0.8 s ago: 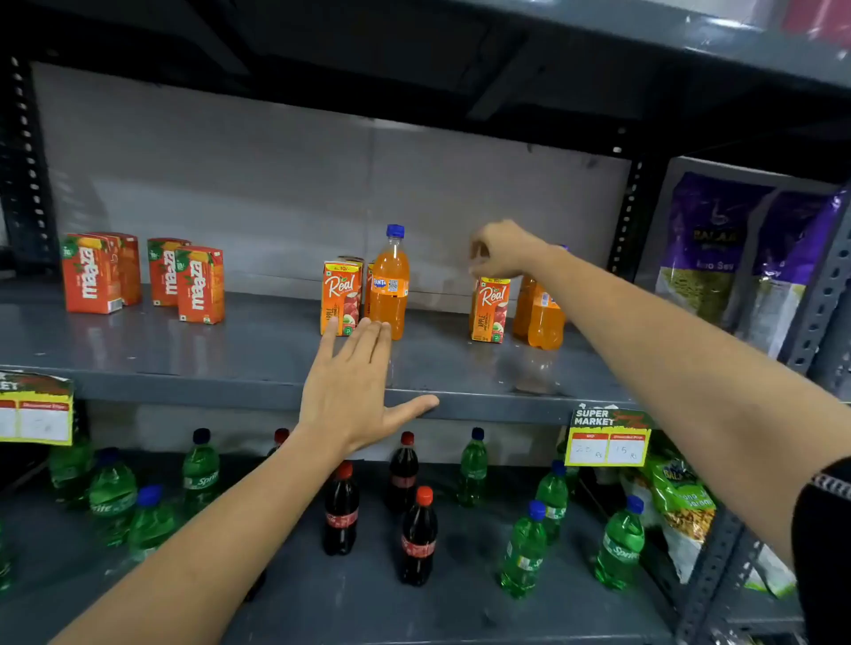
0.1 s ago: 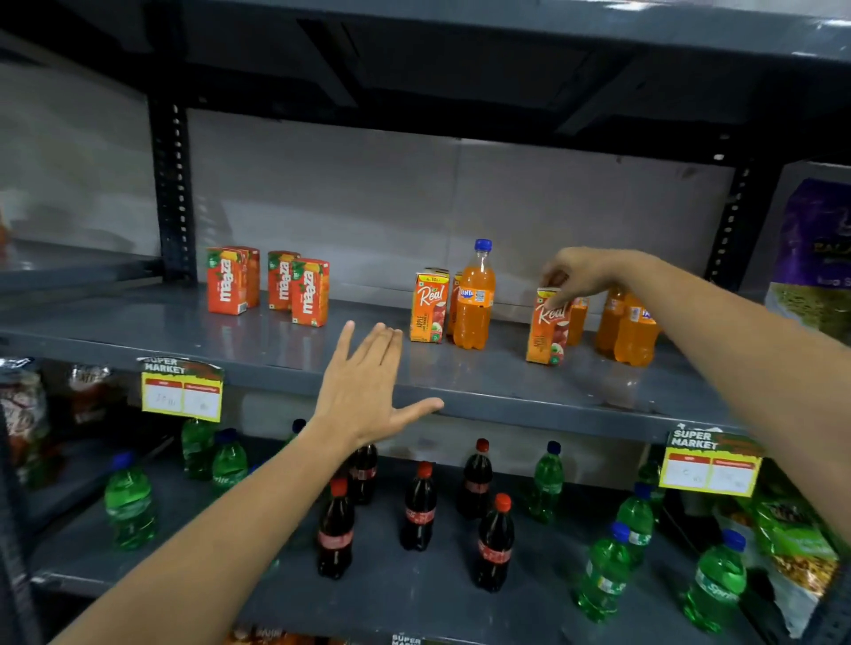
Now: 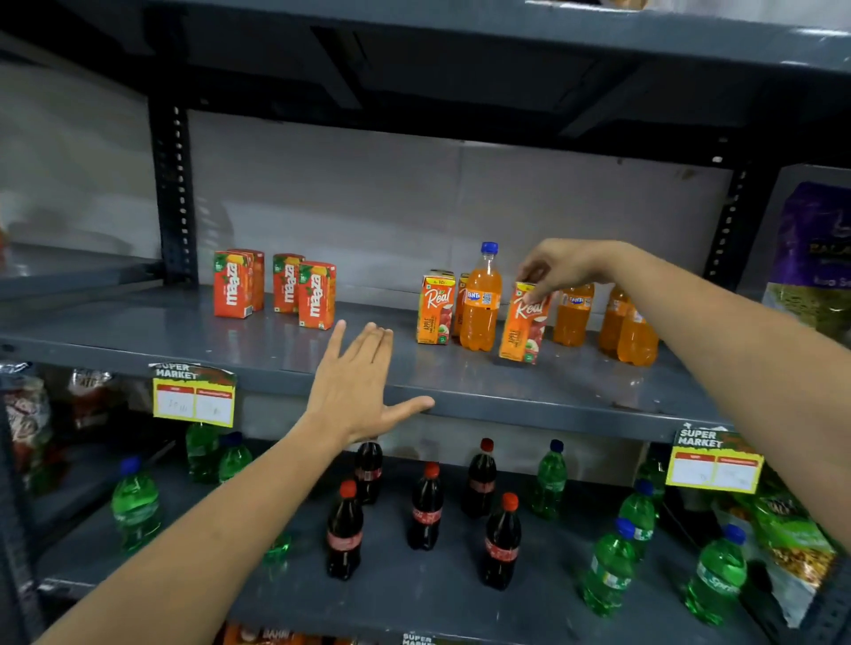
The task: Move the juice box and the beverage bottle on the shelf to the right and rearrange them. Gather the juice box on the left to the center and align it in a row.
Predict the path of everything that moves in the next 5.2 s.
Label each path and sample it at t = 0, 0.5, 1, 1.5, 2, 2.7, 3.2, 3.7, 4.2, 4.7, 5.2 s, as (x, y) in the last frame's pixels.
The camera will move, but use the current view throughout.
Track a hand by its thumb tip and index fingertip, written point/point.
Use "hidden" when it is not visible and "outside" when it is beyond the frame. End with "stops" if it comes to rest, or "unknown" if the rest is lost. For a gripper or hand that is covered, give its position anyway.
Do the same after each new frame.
orange Fanta bottle: (481, 301) (481, 301) (474, 303) (561, 320) (589, 312) stops
red Maaza juice box: (316, 295) (316, 295) (316, 295) (316, 295) (316, 295) (316, 295) (270, 284) (268, 287) (274, 288) stops
left hand: (431, 395)/(386, 330) (449, 391)/(410, 328) (448, 391)/(409, 329) (519, 404)/(465, 336) (515, 408)/(464, 337) (233, 375)/(212, 322) (223, 372)/(219, 316) (208, 287)/(190, 243) (227, 293)/(225, 249) (226, 291)/(227, 248) (222, 287)/(204, 236)
right hand: (524, 297)/(517, 282) (511, 304)/(509, 287) (464, 251)/(468, 247) (557, 264)/(559, 261) (591, 269)/(591, 256) (326, 289)/(344, 260) (280, 279)/(281, 254) (268, 289)/(296, 253) (275, 296)/(292, 259) (274, 295)/(293, 258) (275, 284)/(296, 270)

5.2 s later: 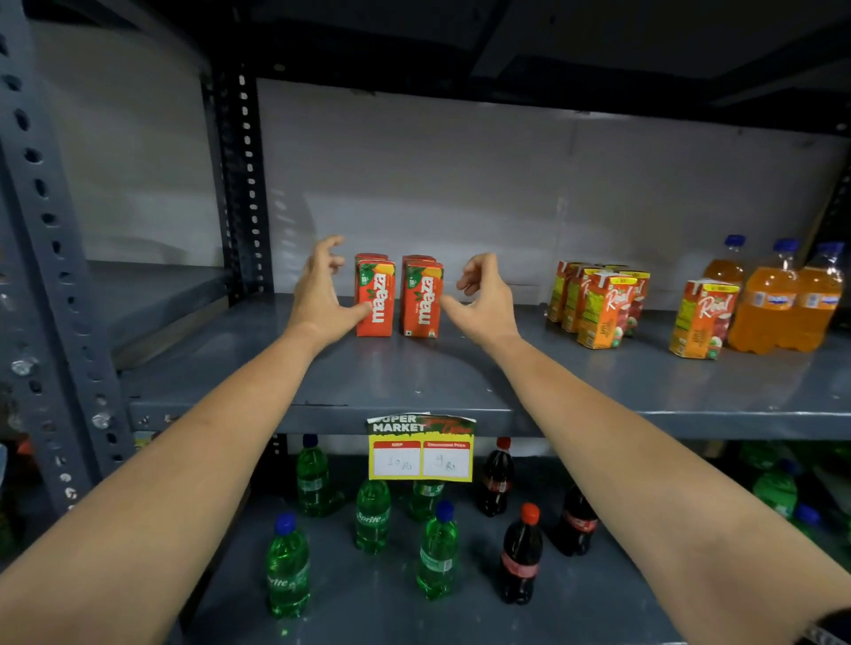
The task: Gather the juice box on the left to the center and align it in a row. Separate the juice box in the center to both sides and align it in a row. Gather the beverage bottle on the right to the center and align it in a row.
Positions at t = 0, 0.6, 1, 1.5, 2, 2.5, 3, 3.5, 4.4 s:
orange Real juice box: (705, 319) (705, 319) (704, 319) (661, 312) (653, 312) stops
left hand: (373, 306)/(342, 244) (540, 319)/(521, 279) (618, 322)/(568, 285) (609, 318)/(580, 295) (610, 317)/(585, 296) (612, 319)/(578, 296) (667, 332)/(648, 278) (793, 329)/(754, 278) (790, 322)/(743, 278)
right hand: (439, 297)/(462, 279) (657, 317)/(675, 313) (693, 306)/(723, 285) (661, 309)/(663, 293) (650, 309)/(654, 294) (648, 306)/(655, 287) (720, 320)/(730, 294) outside (818, 316)/(829, 279)

